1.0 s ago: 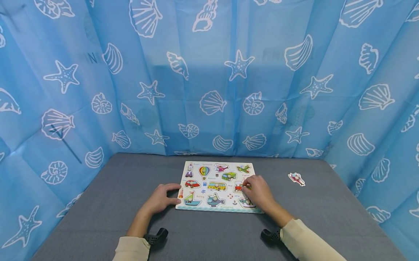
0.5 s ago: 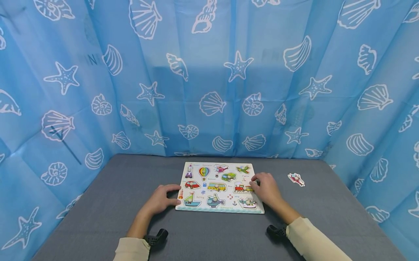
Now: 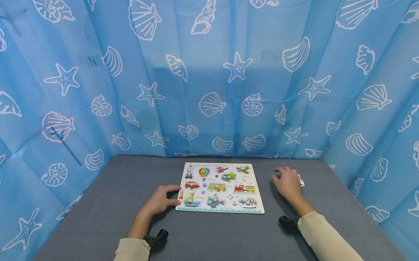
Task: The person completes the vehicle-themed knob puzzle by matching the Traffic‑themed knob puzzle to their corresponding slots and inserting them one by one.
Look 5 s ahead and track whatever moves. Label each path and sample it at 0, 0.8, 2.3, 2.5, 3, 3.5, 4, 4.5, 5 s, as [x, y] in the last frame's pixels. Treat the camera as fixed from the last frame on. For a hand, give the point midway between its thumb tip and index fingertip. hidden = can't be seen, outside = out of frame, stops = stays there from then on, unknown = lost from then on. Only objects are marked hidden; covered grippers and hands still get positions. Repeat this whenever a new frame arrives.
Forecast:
pink and white helicopter puzzle piece: [299, 180] [295, 178] [279, 174] [272, 172] [259, 168] [249, 166] [239, 164] [228, 164] [221, 167]
right hand: [278, 174] [298, 177] [284, 176] [278, 174] [264, 169] [254, 167] [242, 166] [232, 167] [225, 167]

